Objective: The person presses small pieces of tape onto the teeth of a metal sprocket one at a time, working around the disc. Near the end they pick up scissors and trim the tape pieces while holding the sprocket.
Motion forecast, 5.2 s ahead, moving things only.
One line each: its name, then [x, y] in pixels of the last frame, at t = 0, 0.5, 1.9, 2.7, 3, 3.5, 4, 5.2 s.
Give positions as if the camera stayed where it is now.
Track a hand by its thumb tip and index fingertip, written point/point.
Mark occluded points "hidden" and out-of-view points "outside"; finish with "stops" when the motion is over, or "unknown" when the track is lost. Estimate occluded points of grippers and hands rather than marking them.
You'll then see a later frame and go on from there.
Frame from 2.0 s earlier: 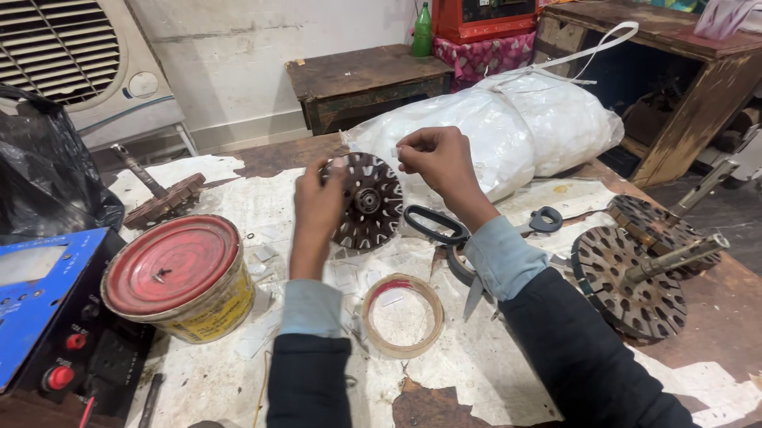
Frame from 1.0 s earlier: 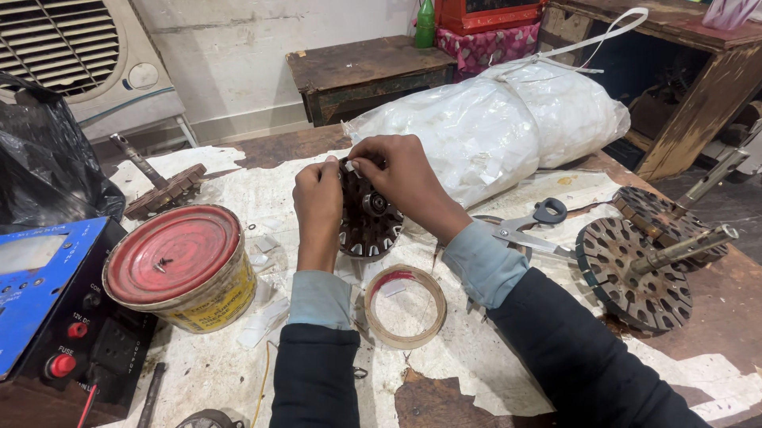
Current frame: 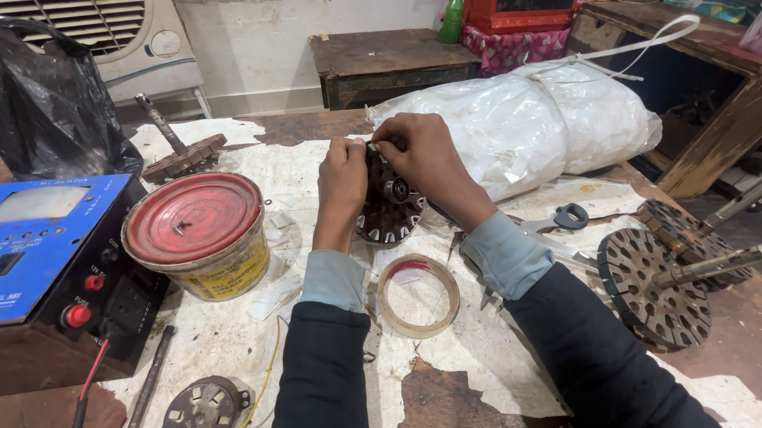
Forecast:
dark slotted metal disc with shaft and white inserts: [388, 194] [382, 196] [385, 195] [387, 199] [386, 199] [388, 203] [383, 205] [377, 205]
small white piece of insulating tape: [374, 146] [369, 152] [375, 153] [378, 155] hidden hidden hidden [379, 171]
left hand: [357, 139]/[359, 150] [355, 146]/[360, 158] [363, 147]/[364, 157] [366, 152]/[367, 162] [368, 151]/[369, 161] [373, 155]/[374, 163] [368, 157]/[368, 164] [378, 170]/[366, 164]
right hand: [379, 145]/[375, 137] [374, 152]/[373, 144] [379, 157]/[385, 137] [384, 156]/[395, 116] [384, 155]/[403, 129] [391, 165]/[404, 136] [383, 160]/[398, 144] [382, 170]/[378, 156]

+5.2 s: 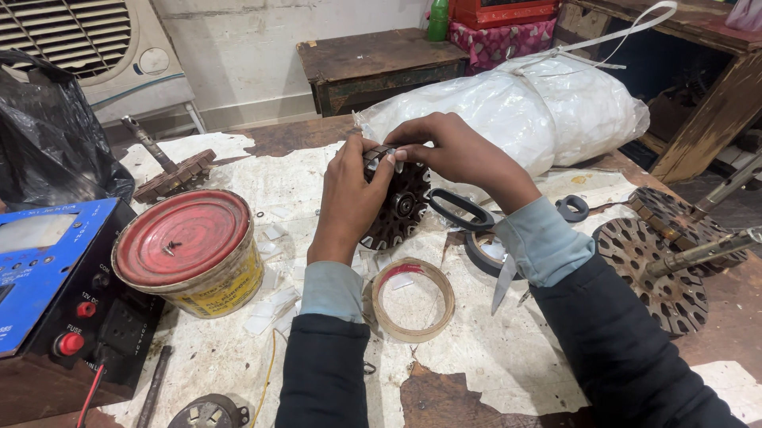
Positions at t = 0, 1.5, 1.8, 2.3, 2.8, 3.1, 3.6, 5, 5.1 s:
dark slotted metal disc with shaft and white inserts: [392, 199] [391, 204] [391, 207] [386, 205] [387, 206] [385, 205] [385, 207] [358, 207] [358, 206]
small white piece of insulating tape: [391, 158] [397, 174] [397, 179] [390, 177] [392, 179] [389, 177] [391, 179] hidden hidden
left hand: [390, 156]/[374, 151] [392, 159]/[379, 160] [391, 160]/[379, 161] [355, 146]/[368, 156] [354, 144]/[364, 152] [350, 145]/[368, 153] [355, 151]/[374, 158] [336, 160]/[345, 147] [335, 160]/[345, 146]
right hand: [394, 156]/[387, 141] [395, 165]/[389, 147] [394, 169]/[387, 150] [392, 169]/[379, 150] [396, 169]/[382, 151] [395, 168]/[383, 148] [394, 170]/[386, 155] [369, 158]/[362, 159] [369, 160]/[362, 158]

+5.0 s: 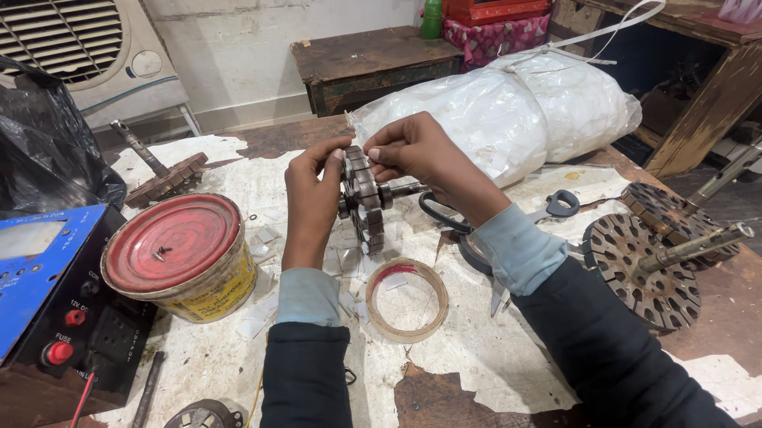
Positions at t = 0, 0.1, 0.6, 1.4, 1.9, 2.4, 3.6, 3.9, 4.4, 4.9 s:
dark slotted metal disc with shaft and white inserts: [363, 199] [363, 198] [362, 200] [362, 200] [368, 201] [372, 200] [366, 203] [380, 199] [385, 199] [378, 202]
left hand: [340, 153]/[348, 140] [339, 153]/[348, 140] [343, 153]/[353, 144] [344, 151]/[357, 145] [352, 152]/[364, 149] [358, 151]/[374, 147] [346, 153]/[363, 147] [355, 150]/[362, 146] [342, 148]/[356, 150] [336, 155]/[348, 158]
right hand: [372, 150]/[365, 152] [373, 151]/[366, 150] [370, 159]/[369, 155] [376, 146]/[367, 142] [379, 155]/[365, 147] [383, 153]/[376, 147] [376, 153]/[378, 147] [383, 143]/[372, 144] [385, 137]/[368, 142] [368, 140]/[371, 142]

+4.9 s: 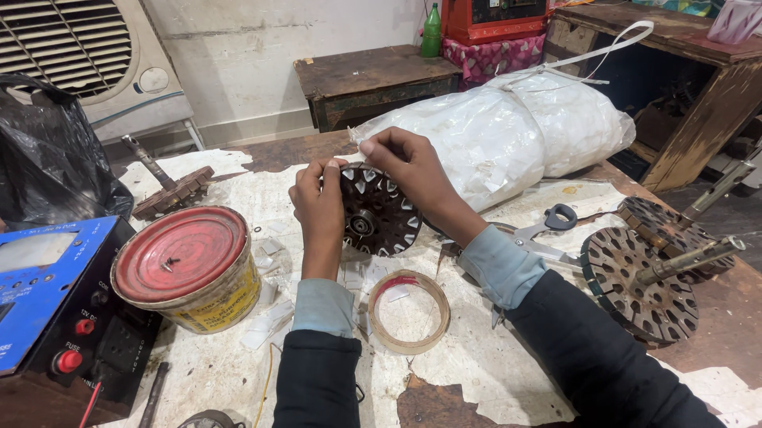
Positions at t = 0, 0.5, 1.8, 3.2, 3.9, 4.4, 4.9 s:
dark slotted metal disc with shaft and white inserts: [373, 212] [369, 202] [372, 191] [369, 195] [377, 189] stops
left hand: [333, 167]/[345, 170] [333, 161]/[336, 167] [334, 155]/[346, 154] [327, 165]/[322, 167] [215, 138]/[204, 141] [204, 115]/[198, 127] [245, 116]/[237, 129]
right hand: [363, 152]/[366, 155] [365, 178]/[358, 145] [369, 177]/[365, 137] [380, 219]/[360, 137] [318, 273]/[287, 246] [329, 283]/[305, 273] [328, 252]/[316, 250]

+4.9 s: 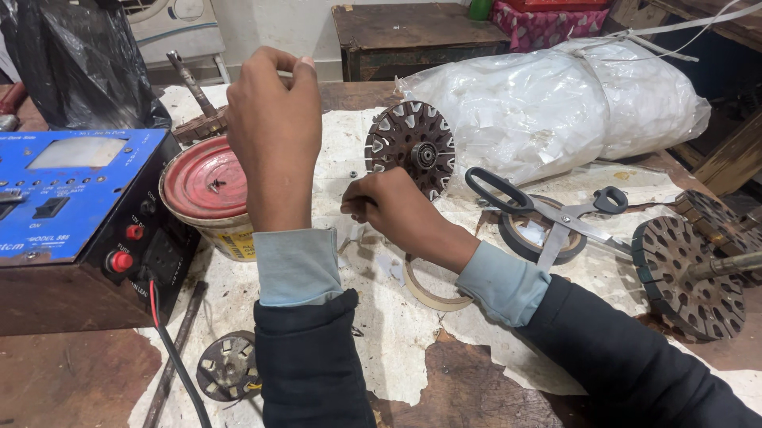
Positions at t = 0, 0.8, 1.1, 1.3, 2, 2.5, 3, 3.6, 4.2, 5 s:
small white piece of insulating tape: hidden [368, 155] [373, 153] [373, 138] [412, 109] [407, 114] [410, 113] [420, 125] stops
left hand: [303, 64]/[293, 75] [357, 146]/[354, 137] [363, 145]/[362, 146] [360, 131]/[360, 134] [400, 102]/[402, 92] [394, 103]/[399, 106] [408, 106]/[408, 123] [390, 112]/[396, 108] [408, 105]/[412, 98] [404, 107]/[409, 99]
right hand: [359, 206]/[347, 202] [370, 153]/[371, 149] [377, 144]/[377, 138] [371, 153]/[373, 128] [410, 115]/[402, 108] [415, 131]/[407, 93] [424, 136]/[418, 117] [424, 124]/[424, 116] [433, 121]/[435, 114] [420, 144]/[433, 113]

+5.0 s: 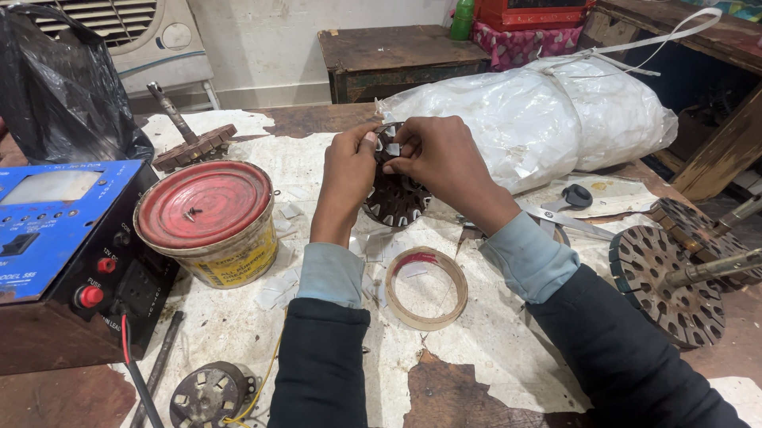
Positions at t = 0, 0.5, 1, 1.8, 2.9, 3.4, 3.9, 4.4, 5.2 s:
dark slotted metal disc with shaft and white inserts: [396, 177] [407, 177] [411, 177] [414, 177] [413, 175] [413, 175] [412, 176] [405, 173] [400, 173]
small white piece of insulating tape: [393, 150] [400, 151] [403, 147] [403, 150] [403, 147] [411, 144] [409, 146] hidden hidden
left hand: [372, 134]/[378, 126] [381, 134]/[383, 117] [404, 153]/[391, 123] [403, 154]/[389, 123] [394, 148]/[388, 125] [400, 150]/[386, 129] [391, 148]/[383, 130] [372, 160]/[369, 124] [338, 142]/[341, 130]
right hand: [389, 169]/[400, 139] [405, 147]/[392, 119] [409, 143]/[401, 121] [410, 150]/[399, 121] [399, 151]/[400, 120] [408, 156]/[396, 120] [427, 162]/[395, 121] [415, 160]/[399, 117] [413, 244]/[430, 240]

